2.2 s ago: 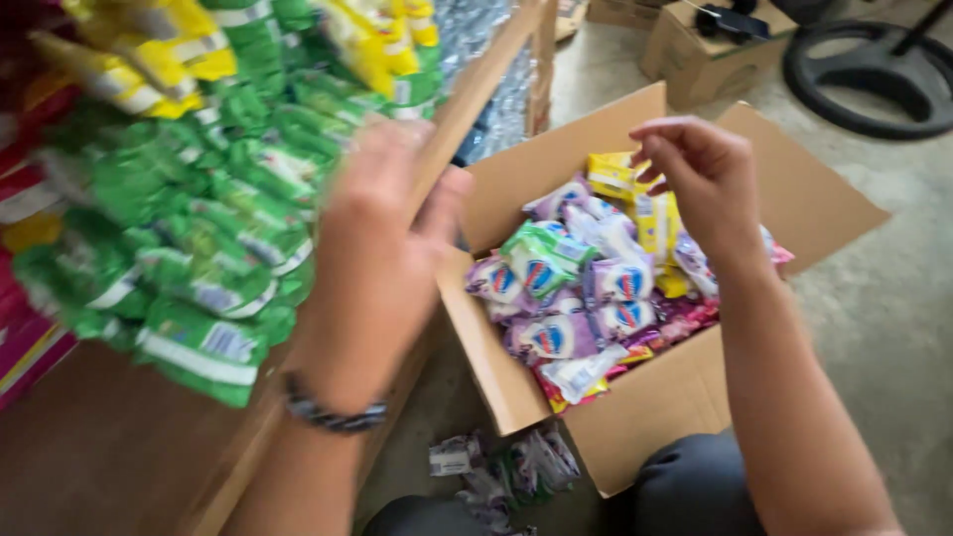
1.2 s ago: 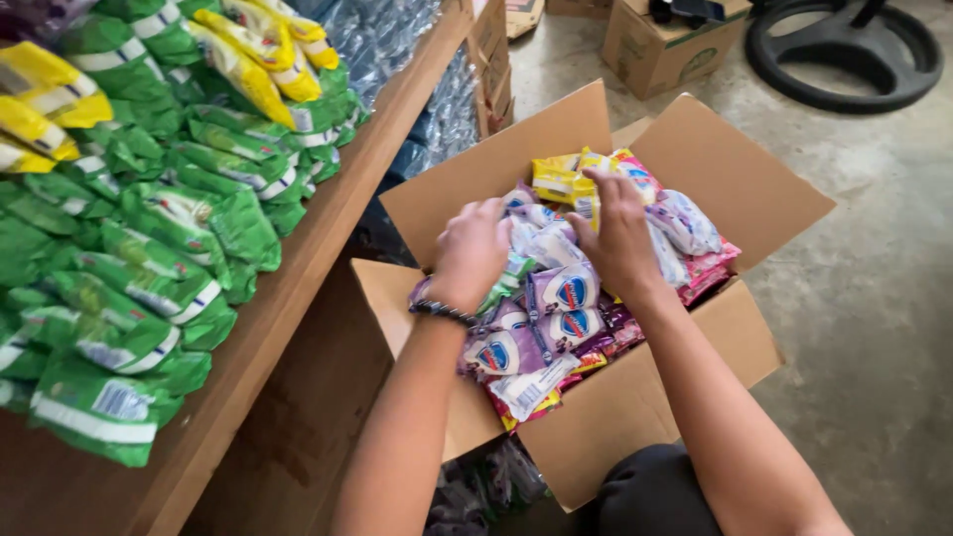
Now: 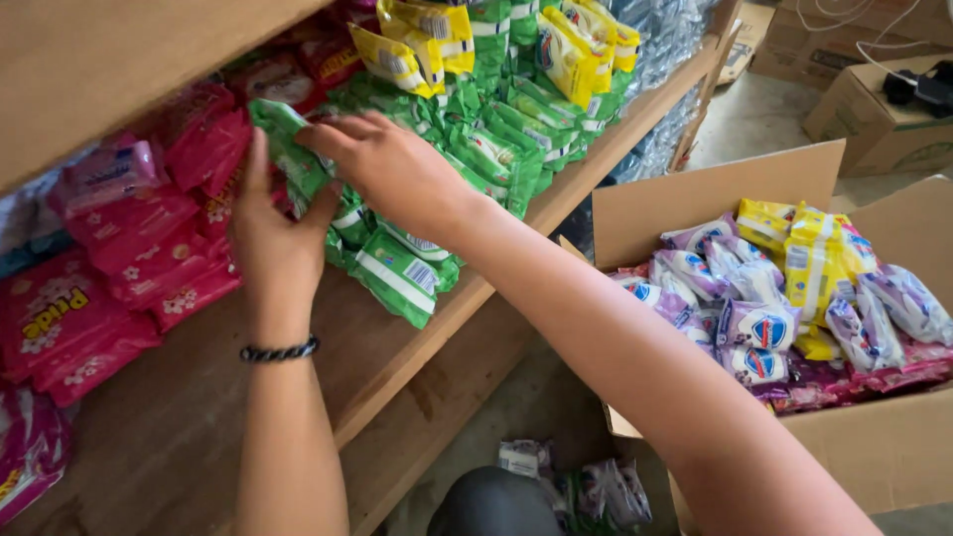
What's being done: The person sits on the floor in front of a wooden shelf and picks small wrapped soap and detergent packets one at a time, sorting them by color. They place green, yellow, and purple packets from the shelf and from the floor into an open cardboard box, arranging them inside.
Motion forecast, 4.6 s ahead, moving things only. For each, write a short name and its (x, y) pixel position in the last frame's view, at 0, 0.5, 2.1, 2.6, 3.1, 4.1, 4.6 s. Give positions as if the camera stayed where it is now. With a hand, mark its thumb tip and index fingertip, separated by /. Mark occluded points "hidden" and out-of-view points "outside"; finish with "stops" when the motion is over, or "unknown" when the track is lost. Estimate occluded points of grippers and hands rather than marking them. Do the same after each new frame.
green soap packet bundle: (295, 156) (413, 168) stops
long yellow soap packet strip: (804, 253) (804, 253) outside outside outside (893, 462) (823, 430)
right hand: (349, 175)/(304, 139) (566, 193)/(564, 143) outside unknown

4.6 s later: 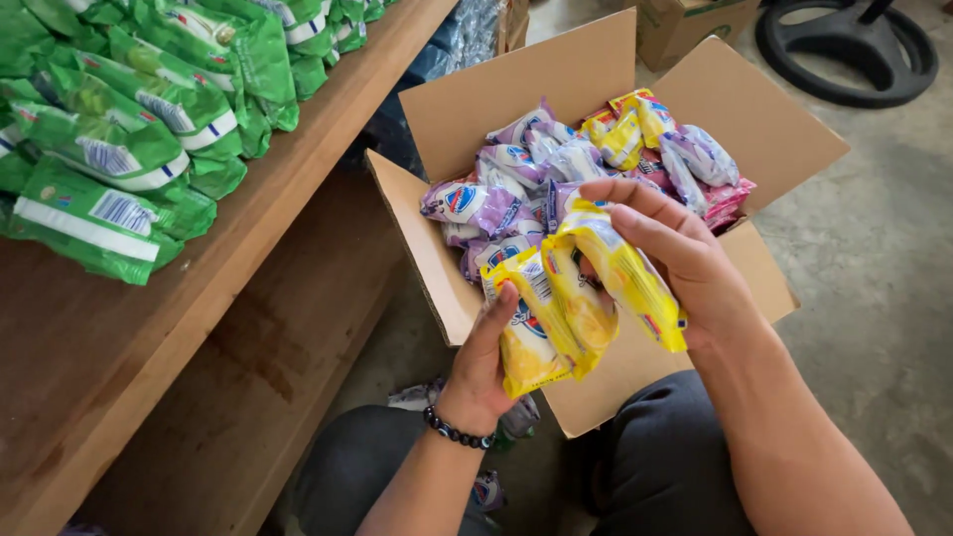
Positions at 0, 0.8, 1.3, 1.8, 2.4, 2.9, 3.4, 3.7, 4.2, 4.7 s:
long yellow soap packet strip: (578, 295) (504, 280) (481, 256) outside outside stops
short yellow soap packet strip: (648, 221) (648, 221) (648, 221) (648, 221) (648, 221) (648, 221) (638, 212) (646, 206) (661, 193) (669, 131)
left hand: (506, 290)/(543, 268) (438, 259)/(492, 241) (439, 275)/(433, 223) outside (258, 24)/outside (544, 194)/(497, 106) (635, 276)/(625, 241) (628, 274)/(623, 228) (614, 237)/(599, 191) (624, 221)/(582, 158)
right hand: (619, 210)/(588, 191) (532, 274)/(531, 216) (497, 322)/(525, 201) outside outside (684, 113)/(673, 105) (651, 221)/(636, 197) (622, 212)/(619, 192) (675, 145)/(694, 126) (782, 94)/(799, 54)

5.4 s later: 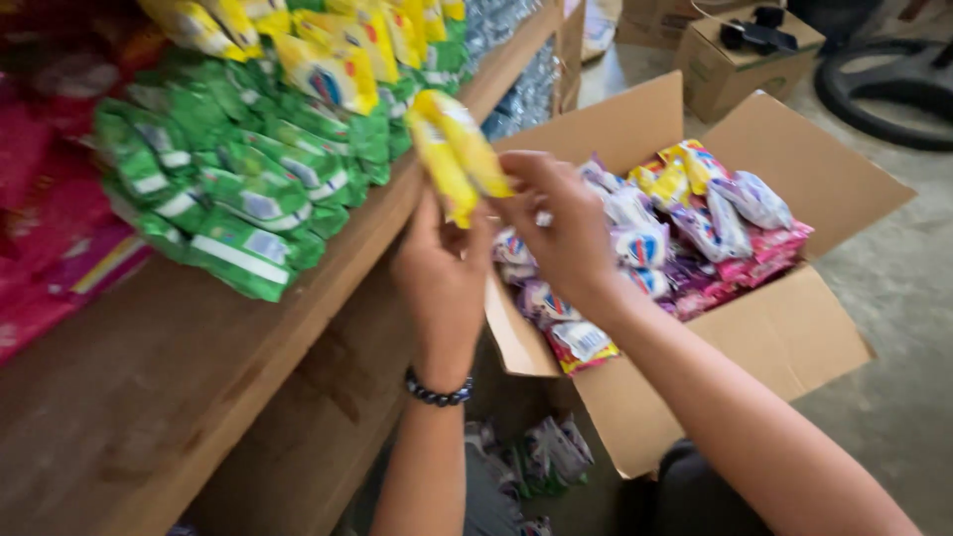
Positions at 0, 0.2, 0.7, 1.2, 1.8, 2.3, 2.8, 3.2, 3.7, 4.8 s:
short yellow soap packet strip: (454, 153) (305, 84) (285, 76) (285, 95) stops
yellow soap packet strip: (675, 174) (675, 174) (675, 174) (675, 174) (675, 174) (669, 175) (659, 113) (601, 310) (651, 270) (495, 274)
left hand: (484, 206)/(434, 155) (348, 139)/(275, 94) (317, 123)/(277, 57) (465, 152)/(410, 84) (665, 189)/(657, 174) (656, 194)/(642, 179) (651, 51)/(645, 52) (582, 222)/(587, 218) (588, 353)/(608, 333) (482, 246)/(434, 178)
right hand: (505, 193)/(508, 155) (356, 127)/(363, 85) (332, 97)/(319, 63) (593, 129)/(579, 120) (696, 246)/(669, 233) (690, 237)/(670, 221) (721, 143)/(714, 130) (618, 270)/(570, 211) (709, 267)/(675, 191) (609, 303)/(608, 289)

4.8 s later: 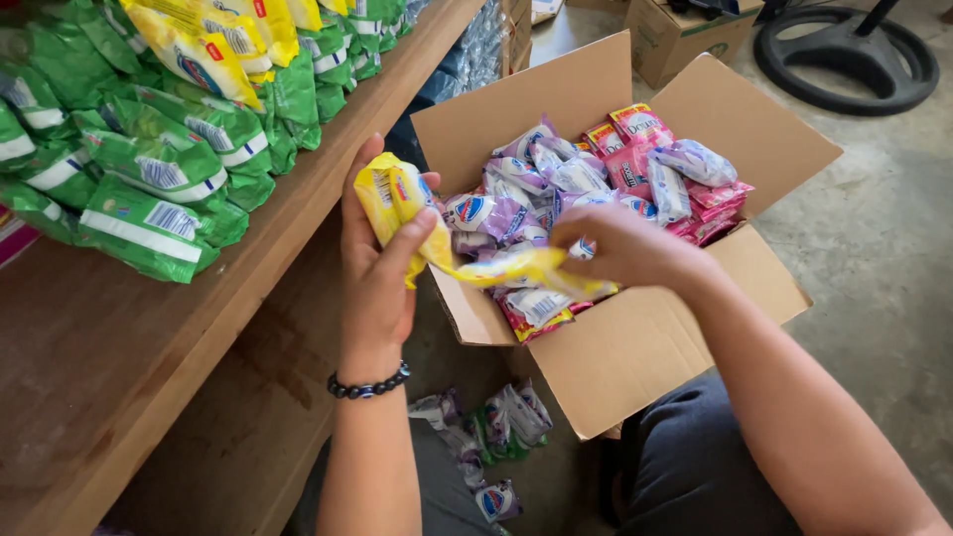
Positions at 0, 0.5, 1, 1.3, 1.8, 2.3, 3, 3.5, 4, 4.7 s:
yellow soap packet strip: (447, 246) (518, 243) (447, 212) (229, 192) (128, 103) (130, 111) (137, 97) (150, 120) stops
purple and white soap packet bundle: (512, 266) (512, 266) (512, 266) (512, 266) (512, 266) (512, 266) (512, 266) (512, 266) (547, 265) (528, 248)
left hand: (431, 216)/(376, 143) (506, 241)/(491, 185) (430, 209)/(445, 184) (145, 196)/(173, 155) (109, 136)/(31, 104) (87, 136)/(42, 100) (85, 87)/(94, 46) (336, 126)/(332, 86) (537, 267)/(536, 245) (524, 265)/(501, 230)
right hand: (565, 274)/(564, 260) (549, 188)/(562, 195) (470, 267)/(476, 181) (253, 300)/(218, 166) (147, 154)/(104, 37) (201, 102)/(175, 86) (144, 99)/(98, 64) (577, 151)/(572, 142) (651, 187)/(641, 178) (570, 281)/(542, 198)

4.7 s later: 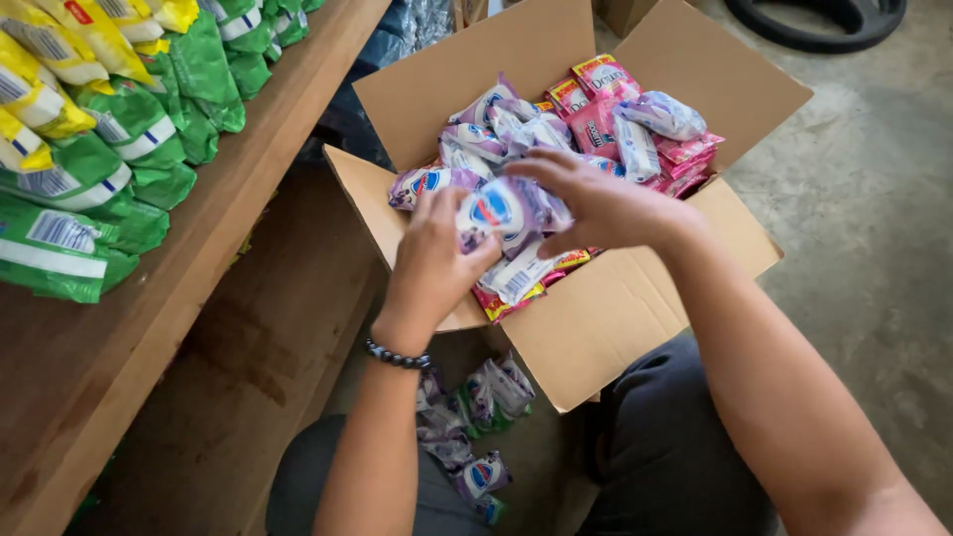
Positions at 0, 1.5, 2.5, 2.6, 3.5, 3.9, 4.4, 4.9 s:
purple and white soap packet bundle: (494, 217) (353, 235) (20, 327) (18, 329) (20, 361) stops
green soap packet strip: (479, 405) (479, 405) (479, 405) (479, 405) (479, 405) (475, 413) (471, 422) (449, 386)
left hand: (490, 237)/(463, 200) (313, 257)/(345, 206) (27, 343)/outside (11, 349)/outside (395, 354)/(388, 349) (412, 362)/(387, 334) (404, 355)/(393, 352) (447, 342)/(453, 343)
right hand: (541, 250)/(506, 162) (401, 298)/(387, 212) (112, 347)/(51, 290) (162, 294)/(124, 251) (461, 372)/(461, 363) (445, 405)/(441, 397) (459, 401)/(464, 381) (455, 375)/(475, 356)

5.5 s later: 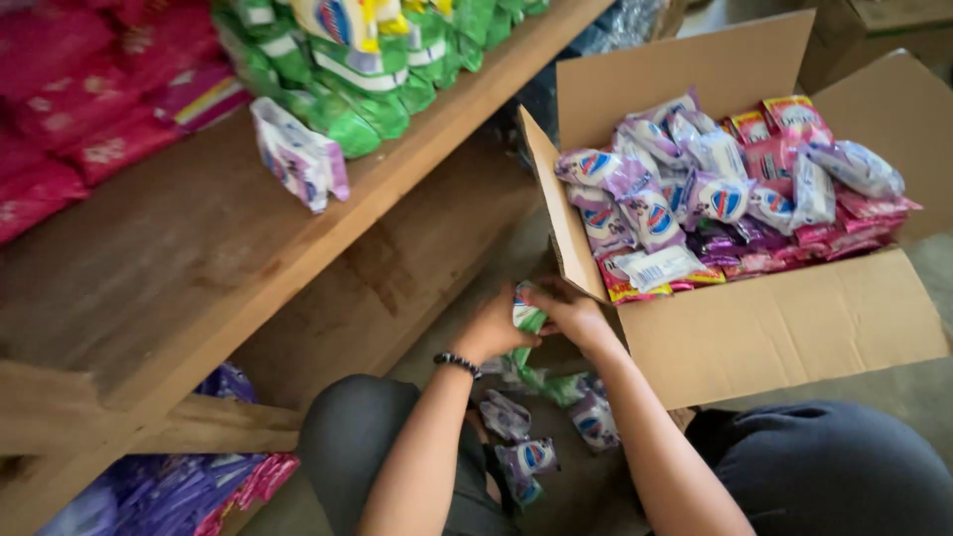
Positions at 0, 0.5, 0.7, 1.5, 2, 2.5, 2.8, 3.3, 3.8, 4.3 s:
purple and white soap packet bundle: (299, 153) (299, 153) (299, 153) (299, 153) (299, 153) (299, 153) (299, 153) (299, 153) (300, 144) (289, 92)
green soap packet strip: (529, 331) (463, 309) (458, 307) (488, 280) (481, 257) (472, 264) (486, 272) (175, 234) (148, 234) (200, 195)
single green soap packet: (508, 297) (508, 297) (508, 297) (534, 257) (537, 317) (601, 281) (563, 242) (297, 186) (316, 188) (346, 181)
left hand: (543, 346)/(528, 297) (491, 283)/(455, 236) (480, 278)/(452, 231) (509, 277)/(496, 236) (449, 247)/(488, 228) (443, 253)/(479, 231) (481, 258)/(504, 243) (128, 223)/(154, 199) (300, 250)/(167, 197) (324, 211)/(240, 164)
right hand: (530, 294)/(531, 286) (495, 398)/(484, 347) (491, 407)/(482, 367) (533, 292)/(553, 239) (507, 348)/(528, 235) (600, 300)/(621, 236) (585, 259)/(585, 235) (281, 261)/(277, 168) (323, 196)/(308, 127) (326, 158)/(317, 114)

